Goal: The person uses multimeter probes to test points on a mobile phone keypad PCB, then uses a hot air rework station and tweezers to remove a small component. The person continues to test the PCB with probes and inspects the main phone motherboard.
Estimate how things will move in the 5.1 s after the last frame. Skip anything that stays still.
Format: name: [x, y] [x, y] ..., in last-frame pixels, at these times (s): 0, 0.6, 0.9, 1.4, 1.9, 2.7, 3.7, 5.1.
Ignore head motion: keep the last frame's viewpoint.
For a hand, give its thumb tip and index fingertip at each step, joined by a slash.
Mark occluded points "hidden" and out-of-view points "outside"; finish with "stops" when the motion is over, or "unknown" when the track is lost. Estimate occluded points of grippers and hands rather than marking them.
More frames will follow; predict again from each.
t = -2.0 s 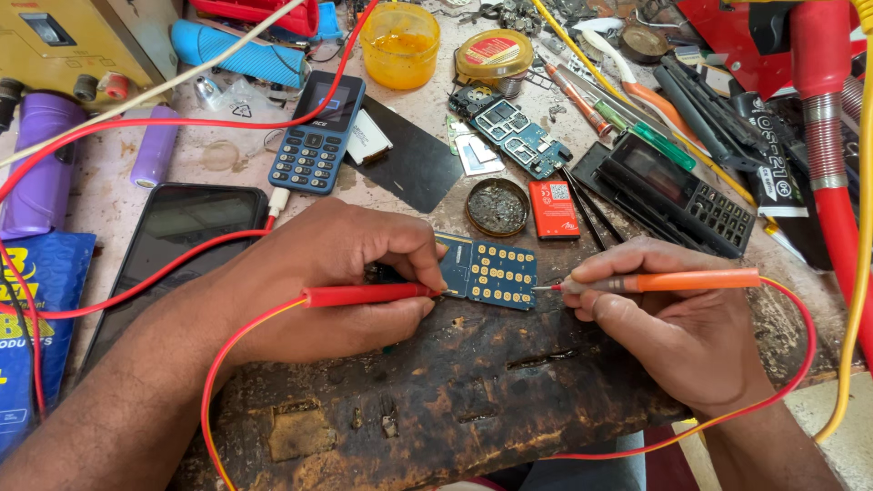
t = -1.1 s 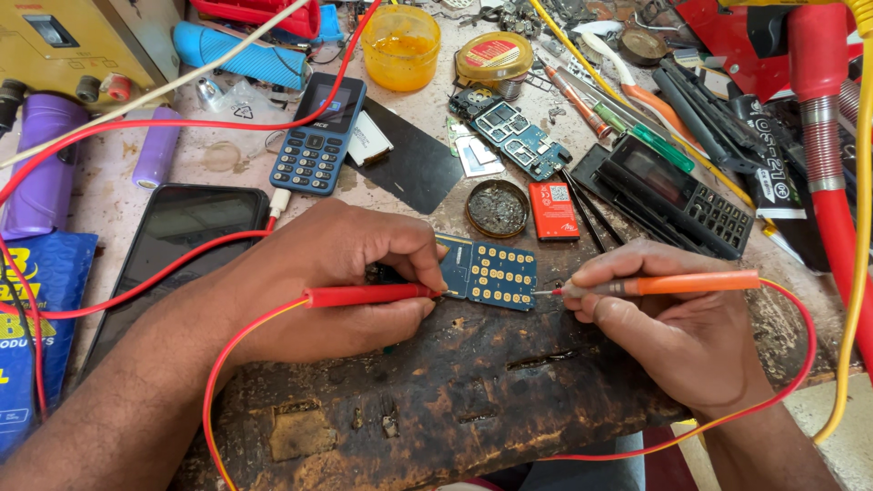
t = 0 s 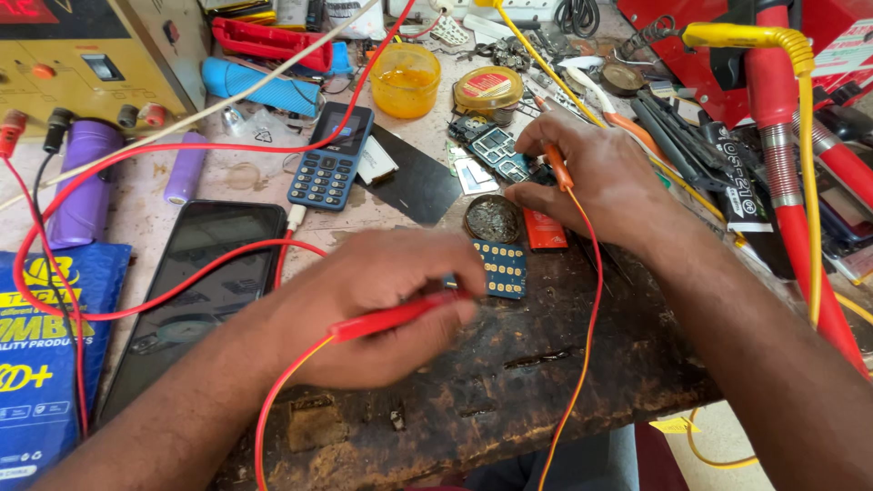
red multimeter probe: [396, 316] [281, 197] [339, 234] [363, 275] [348, 265] [405, 314] hidden [614, 57]
orange multimeter probe: [557, 164] [642, 286] [593, 313] [611, 350] [564, 362] [566, 346] [555, 81] [585, 77]
blue phone circuit board: [491, 269] [434, 216] [472, 234] stops
blue phone circuit board: [494, 147] [500, 271] [465, 318] [468, 328] [459, 325] [467, 297] [501, 308] [531, 310]
red and black hot air gun: [771, 61] [771, 61] [771, 61] [771, 61] [771, 61] [771, 61] [771, 61] [791, 6]
left hand: [457, 319]/[459, 302] [376, 154]/[400, 199] [404, 194]/[415, 246] [447, 251]/[418, 283] [434, 232]/[431, 243] [444, 251]/[445, 210] [493, 348]/[512, 278] [515, 348]/[527, 277]
right hand: [509, 196]/[526, 146] [571, 277]/[569, 267] [542, 301]/[527, 301] [563, 345]/[559, 315] [506, 387]/[524, 316] [521, 371]/[549, 237] [584, 53]/[567, 15] [839, 50]/[719, 49]

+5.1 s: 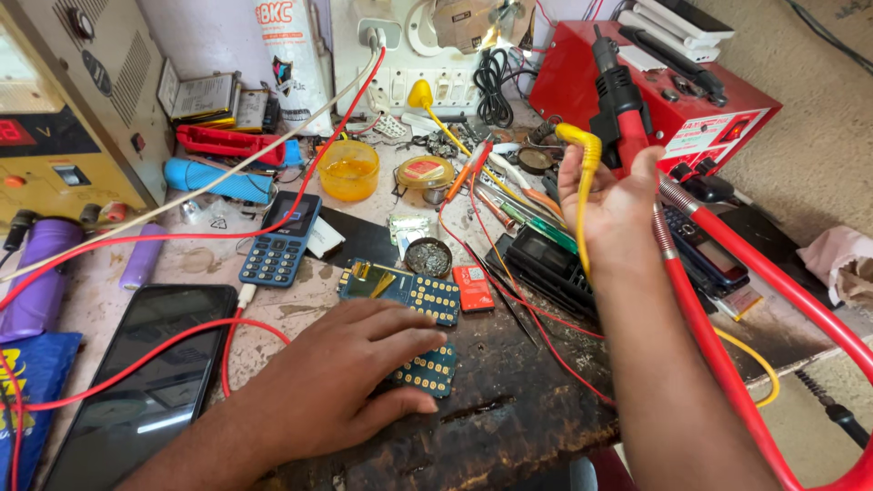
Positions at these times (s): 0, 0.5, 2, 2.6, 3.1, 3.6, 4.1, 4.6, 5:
red and black hot air gun: [628, 120] [624, 120] [726, 277] [668, 323] [645, 409] [653, 331] [653, 312] [651, 310] [647, 306]
black tweezers: [511, 308] [511, 308] [503, 250] [383, 274] [365, 279] [386, 177] [402, 187] [434, 190] [430, 196]
left hand: [430, 404]/[438, 341] [453, 296]/[459, 290] [498, 222]/[489, 220] [385, 237]/[413, 218] [361, 256]/[396, 234] [403, 168]/[407, 153] [423, 201]/[409, 171] [450, 205]/[439, 182] [444, 212]/[431, 189]
right hand: [669, 148]/[590, 149] [670, 161]/[632, 152] [761, 389]/[743, 335] [738, 403]/[677, 351] [717, 352]/[657, 328] [706, 361]/[688, 322] [702, 337]/[677, 311] [696, 333]/[676, 305] [693, 331]/[663, 308]

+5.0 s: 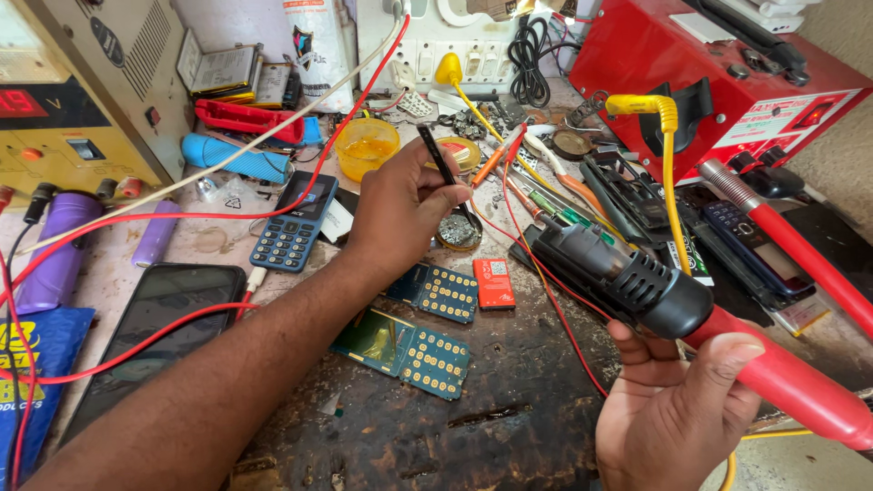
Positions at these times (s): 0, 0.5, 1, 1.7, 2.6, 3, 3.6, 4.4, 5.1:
red and black hot air gun: [696, 316] [697, 315] [697, 314] [691, 314] [709, 397] [675, 415] [647, 396] [650, 399] [642, 398]
black tweezers: [447, 175] [445, 179] [441, 178] [435, 176] [407, 326] [407, 332] [409, 331] [408, 337] [405, 331]
left hand: [464, 193]/[451, 167] [459, 195]/[448, 170] [459, 193]/[445, 173] [457, 190]/[441, 174] [427, 358]/[420, 336] [426, 360]/[417, 334] [427, 357]/[415, 330] [428, 364]/[419, 339] [425, 358]/[416, 327]
right hand: [751, 349]/[713, 316] [754, 345]/[709, 316] [749, 344]/[705, 315] [747, 341]/[706, 316] [780, 429]/[753, 370] [736, 429]/[723, 400] [695, 392]/[695, 375] [698, 396]/[700, 376] [691, 399]/[693, 382]

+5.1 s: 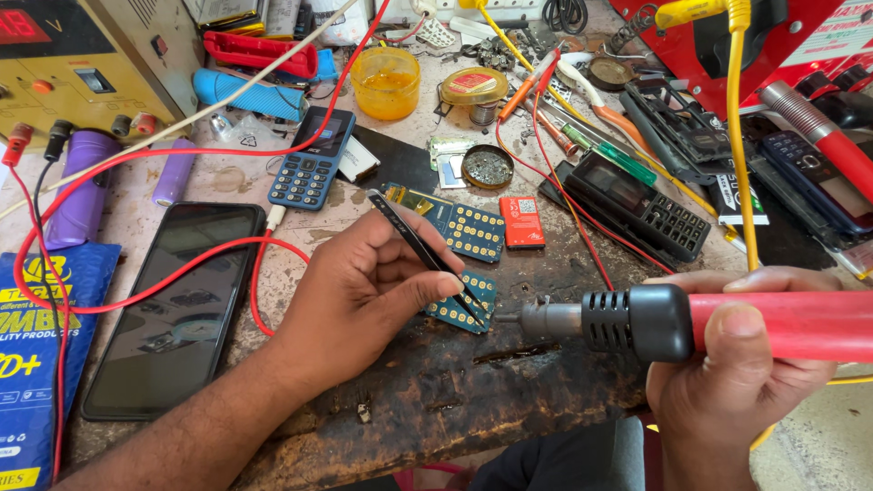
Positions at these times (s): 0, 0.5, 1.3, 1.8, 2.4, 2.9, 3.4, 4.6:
blue phone circuit board: [453, 301] [453, 301] [453, 301] [453, 301] [492, 340] [545, 338] [520, 323] [556, 380]
red and black hot air gun: [682, 323] [687, 322] [674, 392] [702, 393] [717, 444] [703, 422] [690, 438] [588, 474]
black tweezers: [428, 258] [430, 258] [410, 206] [409, 235] [493, 341] [566, 346] [648, 450] [549, 367]
left hand: [449, 286]/[440, 254] [449, 287]/[442, 252] [435, 244]/[445, 236] [452, 258]/[452, 248] [483, 378]/[465, 321] [598, 401]/[561, 350] outside/[713, 401] [538, 429]/[564, 350]
right hand: [741, 320]/[740, 307] [743, 314]/[740, 306] [694, 446]/[698, 373] [766, 452]/[730, 391] outside/[704, 414] [762, 479]/[685, 400] outside/[651, 425] [552, 465]/[584, 446]

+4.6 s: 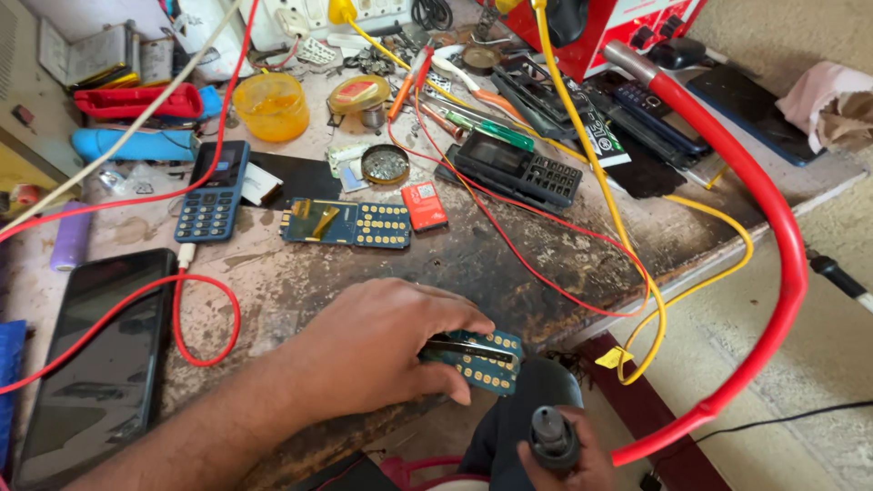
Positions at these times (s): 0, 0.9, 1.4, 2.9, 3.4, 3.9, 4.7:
blue phone circuit board: [471, 357] [489, 366] stops
red and black hot air gun: [554, 443] [505, 403] [506, 404] [517, 402] stops
black tweezers: [464, 348] [399, 282] [435, 272] [455, 289] [460, 307] [456, 316] [455, 316]
left hand: [463, 406]/[475, 329] [436, 300]/[439, 270] [447, 291]/[472, 278] [480, 335]/[480, 295] [483, 351]/[484, 325] [479, 355]/[482, 330] [476, 350]/[481, 330]
right hand: [521, 445]/[544, 419] [469, 397]/[478, 389] [471, 398]/[480, 388] [477, 401]/[485, 385] [478, 401]/[487, 394] [477, 401]/[481, 384] [478, 402]/[483, 385]

